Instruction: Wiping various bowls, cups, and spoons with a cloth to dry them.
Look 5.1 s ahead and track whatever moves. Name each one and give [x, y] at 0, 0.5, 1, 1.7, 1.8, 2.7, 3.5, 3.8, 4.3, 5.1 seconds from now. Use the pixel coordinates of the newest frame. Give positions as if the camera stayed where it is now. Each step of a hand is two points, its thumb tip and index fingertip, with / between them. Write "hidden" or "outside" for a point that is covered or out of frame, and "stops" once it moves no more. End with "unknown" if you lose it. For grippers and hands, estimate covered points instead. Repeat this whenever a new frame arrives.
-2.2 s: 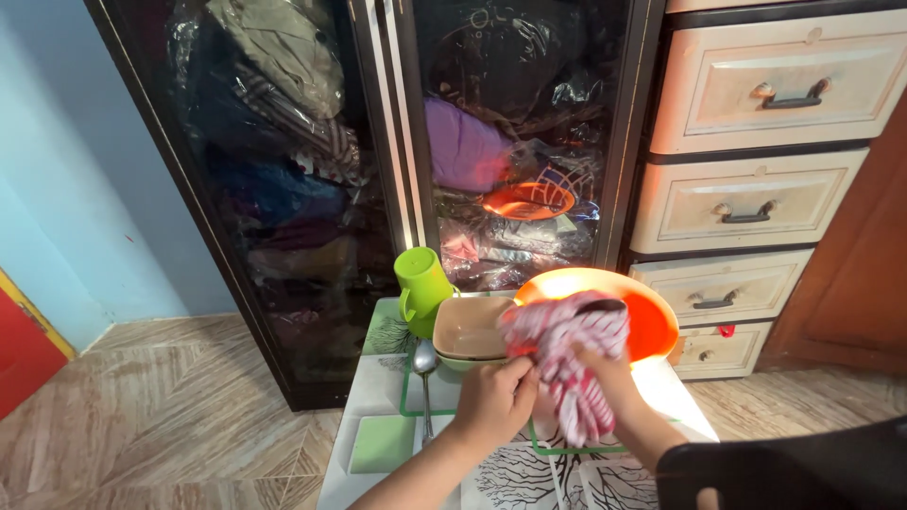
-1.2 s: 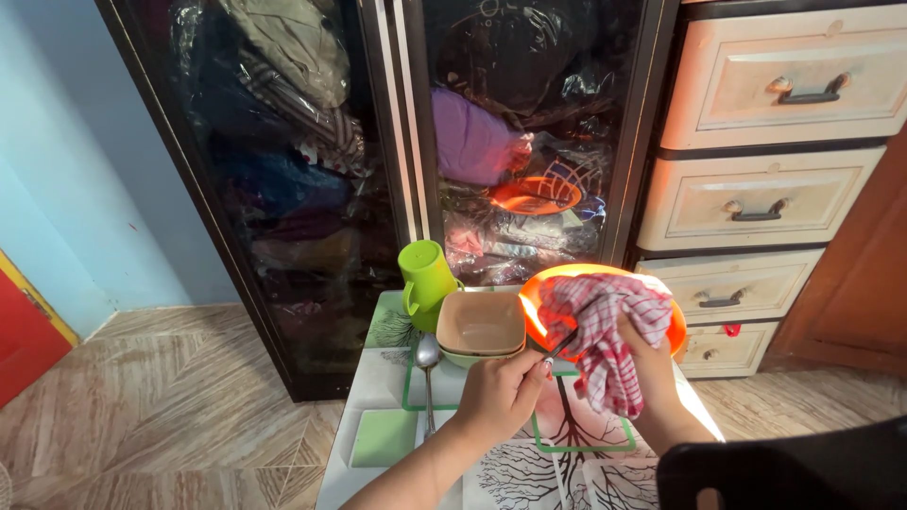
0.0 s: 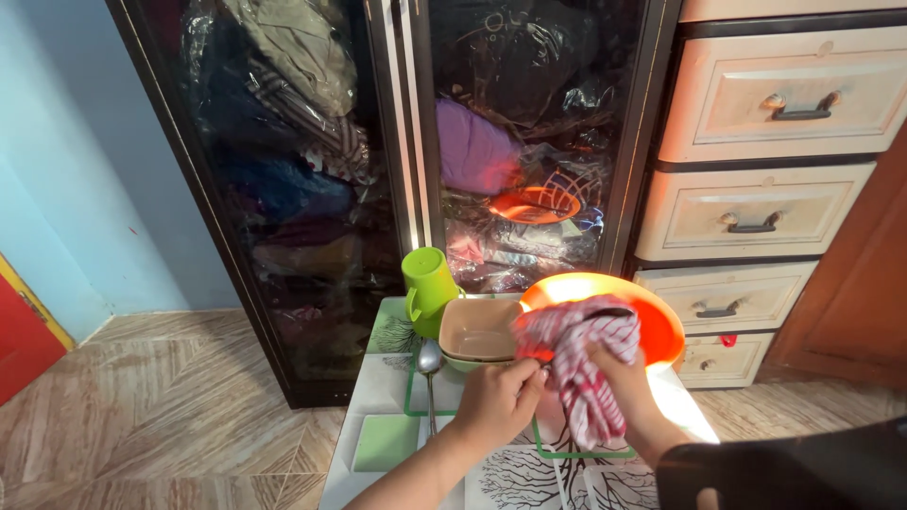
red and white checkered cloth: [581, 357] [582, 351] [592, 343] [573, 361] [587, 349] [619, 331] [562, 385] [550, 444] [551, 439] [550, 447]
metal spoon: hidden [563, 354] [563, 353] [573, 343] [566, 351] [567, 349] [560, 357] [532, 417] [527, 406] [433, 350]
left hand: [541, 372]/[537, 383] [542, 375]/[535, 385] [549, 376]/[542, 381] [540, 379]/[538, 381] [546, 375]/[536, 383] [547, 375]/[541, 383] [516, 361]/[514, 357] [513, 342]/[505, 351] [505, 335]/[499, 352] [417, 298]/[425, 310]
right hand: [590, 344]/[589, 325] [593, 336]/[589, 320] [607, 330]/[601, 310] [585, 346]/[579, 326] [604, 333]/[598, 313] [630, 318]/[630, 291] [569, 352]/[541, 345] [534, 413]/[514, 379] [538, 408]/[521, 372] [534, 417]/[512, 387]

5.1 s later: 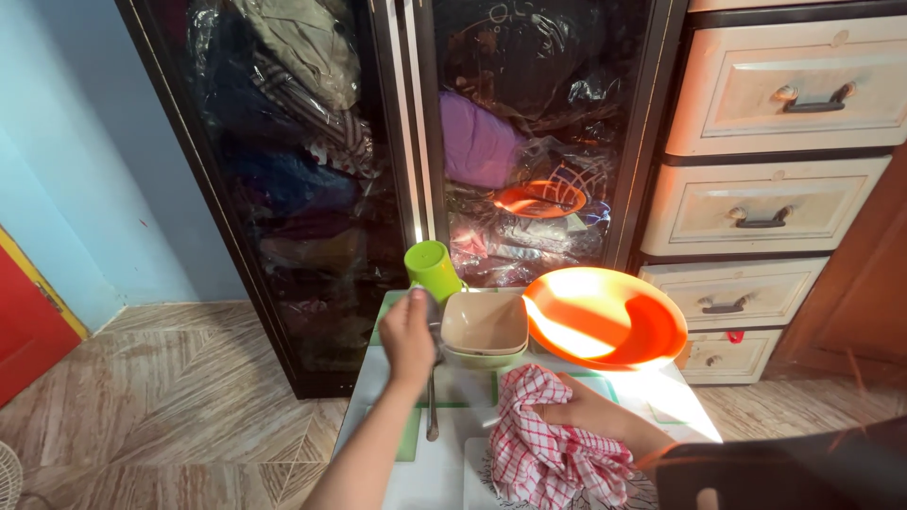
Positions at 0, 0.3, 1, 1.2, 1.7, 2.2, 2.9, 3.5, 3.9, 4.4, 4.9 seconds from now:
red and white checkered cloth: [550, 443] [551, 441] [553, 439] [556, 442] [551, 447] [556, 449] [551, 445] [653, 327] [546, 397] [622, 331] [594, 308]
metal spoon: [434, 344] [394, 370] [413, 379] stops
orange plastic plate: [605, 319] [605, 319] [605, 319] [605, 319] [605, 319] [603, 322] [634, 277] [524, 292] [569, 341] [563, 359] [565, 368]
left hand: [420, 292]/[428, 304] [389, 306]/[387, 321] [410, 321]/[400, 323] [409, 300]/[403, 310] [582, 355]/[601, 328] [575, 373]/[601, 360] [610, 337]/[607, 307] [437, 298]/[453, 303] [498, 315]/[509, 329] stops
right hand: [534, 413]/[513, 382] [535, 410]/[514, 377] [539, 410]/[517, 373] [538, 410]/[517, 374] [539, 418]/[523, 380] [537, 424]/[515, 400] [538, 417]/[520, 378] [656, 316]/[654, 298] [557, 424]/[561, 359] [603, 345]/[618, 312] [579, 332]/[591, 297]

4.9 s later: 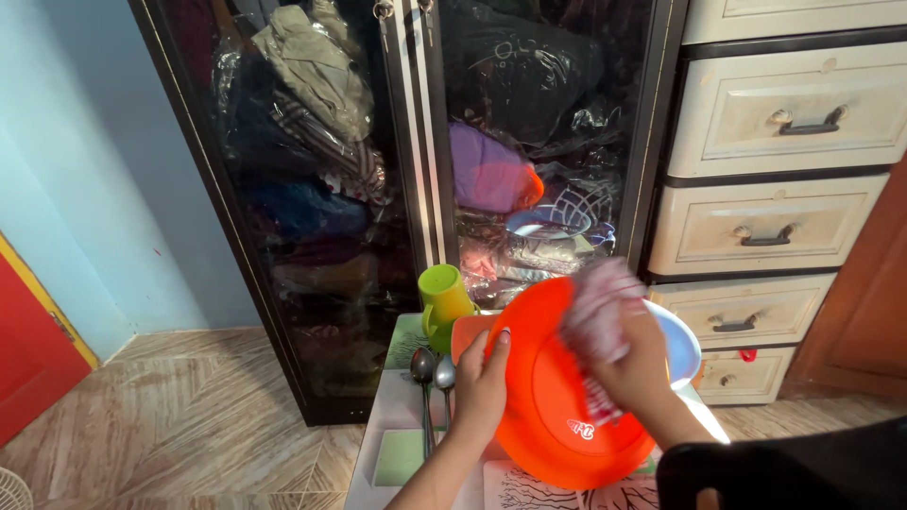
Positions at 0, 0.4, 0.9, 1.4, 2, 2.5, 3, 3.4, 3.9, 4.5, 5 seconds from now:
red and white checkered cloth: [599, 323] [561, 352] [596, 332] [573, 337] [556, 357] [514, 396] [570, 338] [601, 324] [541, 379] [546, 377] [562, 364]
orange plastic plate: [574, 382] [573, 383] [572, 396] [578, 404] [580, 409] [585, 407] [501, 316] [491, 305] [515, 316] [520, 320] [522, 325]
left hand: [505, 335]/[516, 339] [502, 337]/[511, 330] [502, 339]/[512, 341] [503, 345]/[512, 336] [501, 346]/[515, 357] [506, 358]/[521, 354] [421, 323]/[441, 314] [404, 323]/[423, 309] [426, 327]/[452, 316] stops
right hand: [586, 347]/[597, 313] [544, 383]/[547, 348] [580, 357]/[587, 309] [562, 361]/[560, 321] [545, 385]/[541, 335] [520, 437]/[501, 385] [563, 355]/[569, 317] [579, 360]/[574, 324] [523, 421]/[515, 382] [521, 418]/[527, 360] [536, 408]/[541, 364]

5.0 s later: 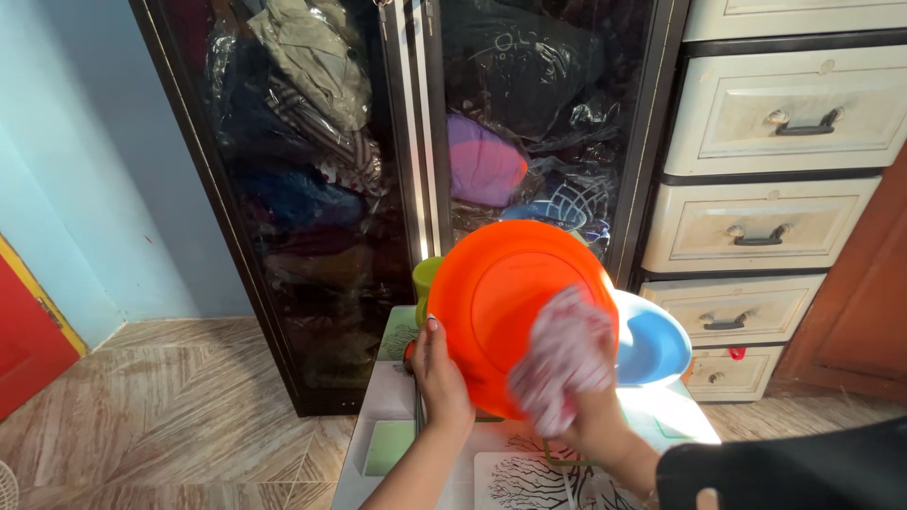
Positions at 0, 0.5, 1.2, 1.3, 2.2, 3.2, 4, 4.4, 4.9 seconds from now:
red and white checkered cloth: [561, 357] [634, 308] [728, 299] [759, 298] [631, 317] [524, 352] [611, 309] [551, 351] [539, 363]
orange plastic plate: [522, 319] [530, 329] [617, 252] [655, 246] [550, 332] [527, 323] [604, 376] [609, 375] [609, 382]
left hand: [430, 322]/[451, 313] [444, 322]/[462, 308] [481, 336]/[470, 297] [505, 348]/[495, 301] [504, 384]/[511, 363] [493, 388]/[491, 345] [539, 415]/[546, 343] [545, 430]/[551, 367] [549, 441]/[565, 419]
right hand: [534, 401]/[540, 357] [608, 320]/[608, 296] [710, 290]/[706, 270] [714, 289]/[719, 267] [598, 342]/[589, 315] [550, 402]/[526, 369] [591, 356]/[587, 317] [547, 400]/[535, 361] [529, 403]/[522, 357]

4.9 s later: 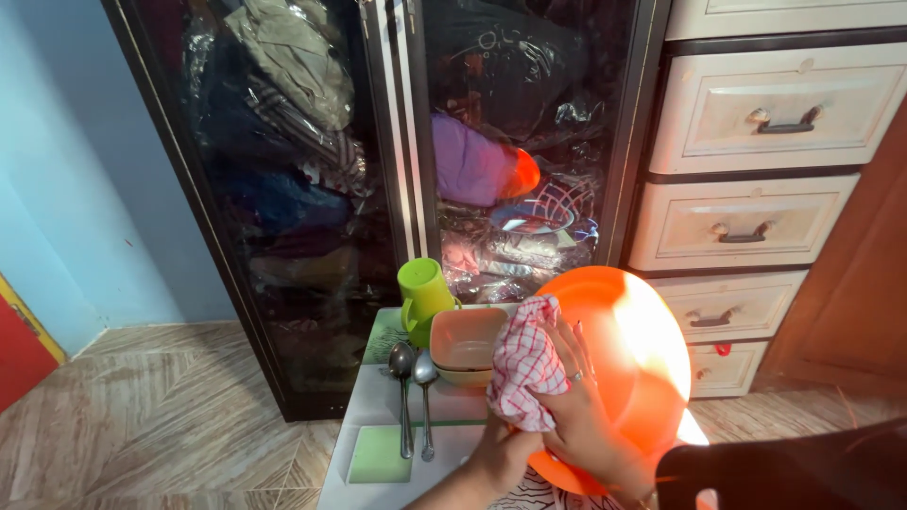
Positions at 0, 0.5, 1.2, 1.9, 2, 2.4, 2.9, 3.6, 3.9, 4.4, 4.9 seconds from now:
red and white checkered cloth: [527, 363] [580, 323] [526, 351] [504, 375] [517, 357] [496, 383] [588, 321] [535, 364] [606, 306] [562, 335] [539, 349]
orange plastic plate: [598, 380] [598, 391] [553, 345] [506, 318] [510, 316] [501, 311] [573, 362] [602, 392] [600, 389] [604, 399] [602, 399]
left hand: [539, 439]/[555, 417] [538, 438]/[560, 393] [511, 413]/[512, 350] [482, 387]/[474, 347] [480, 390]/[476, 351] [485, 389]/[470, 365] [517, 411]/[513, 336] [526, 422]/[534, 357] [531, 420]/[546, 350] [526, 418]/[543, 362] [524, 416]/[540, 380]
right hand: [518, 403]/[510, 357] [567, 364]/[557, 331] [529, 404]/[517, 372] [521, 428]/[496, 392] [530, 402]/[512, 362] [517, 439]/[489, 394] [580, 371]/[583, 355] [532, 411]/[521, 380] [593, 324]/[588, 299] [560, 374]/[553, 340] [540, 400]/[525, 360]

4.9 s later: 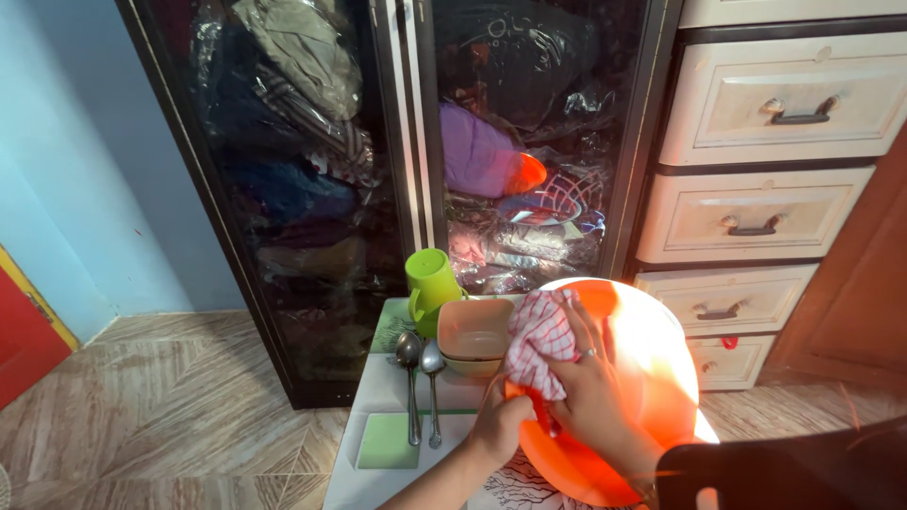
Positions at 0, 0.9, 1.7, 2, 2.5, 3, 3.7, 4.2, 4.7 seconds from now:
red and white checkered cloth: [541, 340] [599, 300] [535, 351] [551, 334] [535, 349] [539, 362] [593, 309] [622, 306] [681, 313]
orange plastic plate: [604, 391] [579, 369] [524, 323] [512, 312] [494, 304] [540, 336] [589, 381] [506, 315] [575, 279]
left hand: [525, 406]/[541, 371] [515, 396]/[528, 339] [476, 379]/[476, 337] [467, 371]/[449, 324] [454, 363]/[446, 327] [481, 368]/[474, 327] [521, 396]/[531, 339] [462, 364]/[444, 326] [528, 385]/[506, 314]
right hand: [541, 391]/[527, 350] [595, 348]/[582, 301] [532, 384]/[519, 353] [551, 369]/[548, 334] [547, 398]/[535, 343] [541, 396]/[532, 360] [589, 349]/[581, 305] [586, 329]/[601, 306] [634, 310]/[637, 326]

